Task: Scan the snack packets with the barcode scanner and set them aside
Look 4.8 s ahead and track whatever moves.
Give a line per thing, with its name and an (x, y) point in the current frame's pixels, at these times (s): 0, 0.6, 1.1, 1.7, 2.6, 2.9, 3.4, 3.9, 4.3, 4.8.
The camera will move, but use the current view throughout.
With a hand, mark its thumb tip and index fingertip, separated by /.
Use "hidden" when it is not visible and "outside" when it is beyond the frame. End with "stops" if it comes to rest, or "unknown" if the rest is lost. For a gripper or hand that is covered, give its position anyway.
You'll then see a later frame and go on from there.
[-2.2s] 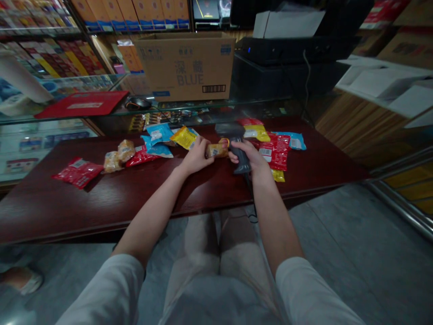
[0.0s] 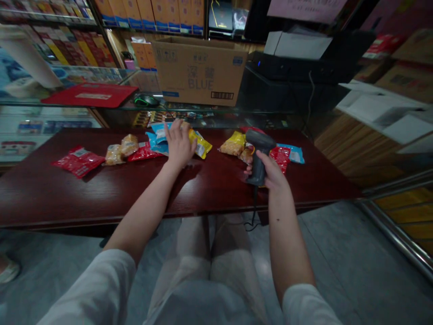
black barcode scanner: (259, 153) (287, 151) (272, 149) (252, 145) (235, 150) (235, 150) (249, 145) (259, 146) stops
clear-wrapped golden pastry: (181, 127) (171, 139) stops
clear-wrapped golden pastry: (232, 148) (235, 150) (222, 154) (206, 151) (199, 137) (199, 138) (195, 131) (183, 137) (182, 162) (182, 162)
yellow snack packet: (236, 139) (236, 139) (236, 139) (236, 139) (236, 139) (236, 139) (236, 139) (236, 139) (241, 137) (220, 132)
left hand: (197, 140)/(190, 126) (233, 157)/(232, 145) (226, 159)/(218, 145) (210, 152)/(198, 151) (193, 124)/(204, 133) (188, 122)/(201, 132) (201, 139)/(190, 127) (198, 147)/(204, 136) (235, 147)/(226, 137) (213, 145)/(207, 132)
right hand: (253, 150)/(251, 152) (284, 147)/(279, 151) (267, 145)/(261, 145) (245, 135)/(242, 140) (232, 150)/(228, 151) (232, 149)/(228, 151) (246, 139)/(238, 142) (255, 132)/(247, 137) (259, 130)/(252, 137) (257, 134)/(252, 140)

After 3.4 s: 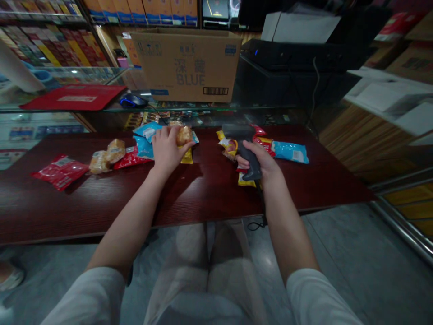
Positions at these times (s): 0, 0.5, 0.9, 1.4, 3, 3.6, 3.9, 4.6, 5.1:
black barcode scanner: (246, 148) (257, 149) (261, 147) (258, 148) (281, 143) (270, 150) (271, 150) (265, 153) (243, 150)
clear-wrapped golden pastry: (181, 135) (172, 143) (169, 169) stops
yellow snack packet: (227, 143) (227, 143) (232, 140) (211, 135) (182, 137) (171, 139) stops
clear-wrapped golden pastry: (230, 155) (230, 155) (230, 155) (230, 155) (230, 155) (229, 149) (228, 148) (216, 148) (193, 143)
left hand: (193, 141)/(181, 129) (190, 150)/(196, 138) (231, 148)/(222, 137) (208, 147)/(200, 133) (184, 145)/(183, 139) (234, 155)/(229, 144) (226, 159)/(223, 145) (225, 152)/(210, 146) (192, 149)/(203, 136)
right hand: (241, 141)/(232, 144) (251, 132)/(243, 138) (256, 131)/(249, 138) (254, 135)/(249, 141) (277, 136)/(273, 143) (264, 143)/(259, 145) (266, 144)/(260, 144) (260, 147)/(253, 147) (240, 147)/(234, 148)

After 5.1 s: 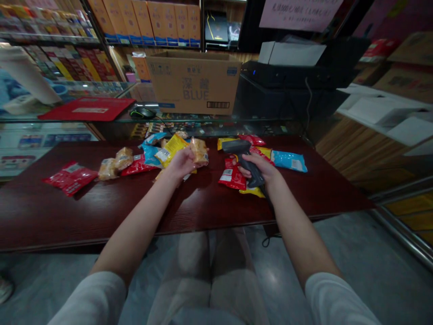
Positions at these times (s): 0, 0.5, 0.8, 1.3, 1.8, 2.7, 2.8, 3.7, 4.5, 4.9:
black barcode scanner: (245, 159) (241, 164) (242, 163) (273, 154) (277, 155) (262, 160) (259, 161) (265, 160) (281, 155) (268, 160)
clear-wrapped golden pastry: (199, 152) (199, 153) (200, 153) (167, 135) (163, 164) stops
red snack packet: (233, 176) (233, 176) (233, 176) (233, 176) (233, 176) (221, 147) hidden hidden (186, 157) (189, 160)
red snack packet: (258, 154) (258, 154) (258, 154) (258, 154) (258, 154) (258, 154) (258, 154) (258, 154) (258, 154) (251, 159)
left hand: (197, 157)/(207, 145) (195, 142)/(203, 144) (197, 143)/(203, 144) (181, 142)/(172, 127) (209, 156)/(203, 142) (221, 159)/(210, 141) unknown
right hand: (242, 156)/(237, 157) (238, 164)/(234, 163) (239, 163)/(235, 163) (270, 148)/(264, 150) (273, 147)/(269, 151) (261, 158)/(255, 164) (254, 163)/(249, 164) (258, 160)/(259, 162) (272, 148)/(275, 151) (258, 154)/(259, 156)

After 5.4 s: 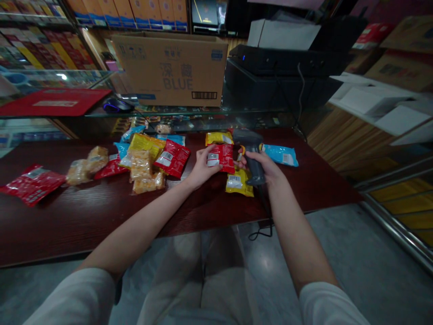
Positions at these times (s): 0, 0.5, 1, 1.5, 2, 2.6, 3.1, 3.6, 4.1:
black barcode scanner: (253, 157) (253, 158) (245, 161) (254, 156) (265, 155) (261, 153) (254, 157) (248, 159) (249, 159)
red snack packet: (221, 158) (215, 152) (208, 146) (189, 150) (185, 150) (193, 163) stops
yellow snack packet: (219, 138) (219, 138) (219, 138) (219, 138) (219, 138) (226, 137) (218, 144) (198, 146) (199, 143)
right hand: (244, 153)/(240, 152) (245, 158)/(240, 155) (237, 163)/(235, 163) (248, 155)/(242, 153) (259, 145)/(257, 147) (254, 146)/(250, 149) (248, 155)/(244, 155) (243, 160)/(239, 158) (241, 161)/(239, 161)

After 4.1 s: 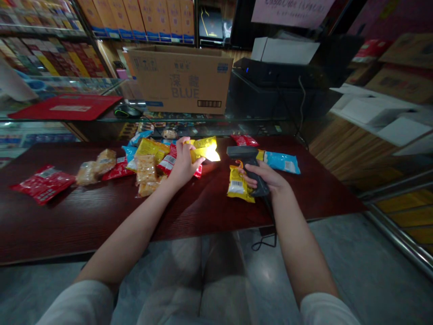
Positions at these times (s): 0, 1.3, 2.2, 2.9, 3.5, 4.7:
black barcode scanner: (251, 165) (273, 157) (249, 165) (269, 160) (285, 161) (241, 171)
yellow snack packet: (205, 149) (190, 142) stops
yellow snack packet: (240, 184) (242, 183) (211, 154) (198, 150) (190, 155) (190, 155)
yellow snack packet: (260, 156) (260, 156) (260, 156) (260, 156) (258, 159) (211, 151)
left hand: (201, 158)/(194, 150) (236, 183)/(227, 163) (211, 161)/(211, 146) (199, 153)/(197, 141) (255, 168)/(244, 155) (213, 164)/(202, 136)
right hand: (244, 167)/(242, 166) (272, 144)/(262, 144) (244, 167)/(240, 165) (261, 153)/(257, 154) (280, 156)/(274, 157) (236, 173)/(232, 170)

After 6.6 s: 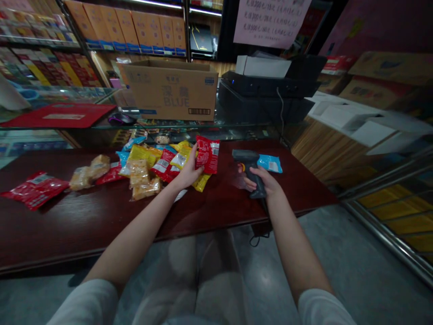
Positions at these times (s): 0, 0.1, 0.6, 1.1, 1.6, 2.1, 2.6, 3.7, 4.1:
black barcode scanner: (251, 169) (246, 174) (244, 172) (247, 171) (271, 163) (254, 170) (261, 169) (259, 171) (258, 172)
red snack packet: (207, 155) (209, 158) (211, 160) (210, 158) (198, 160) stops
blue snack packet: (270, 163) (270, 163) (270, 163) (270, 163) (260, 160) (234, 172) (231, 167) (224, 161) (191, 144)
left hand: (203, 166)/(201, 138) (203, 170)/(203, 142) (204, 172)/(202, 144) (203, 170)/(198, 144) (185, 161)/(188, 149) (192, 158)/(195, 146) (224, 177)/(220, 161) (220, 171)/(214, 154) (193, 157)/(188, 140)
right hand: (248, 170)/(241, 167) (243, 173)/(237, 170) (239, 173)/(236, 173) (242, 170)/(238, 168) (266, 161)/(267, 161) (250, 166)/(247, 165) (257, 169)/(253, 165) (256, 172)/(250, 168) (255, 172)/(249, 169)

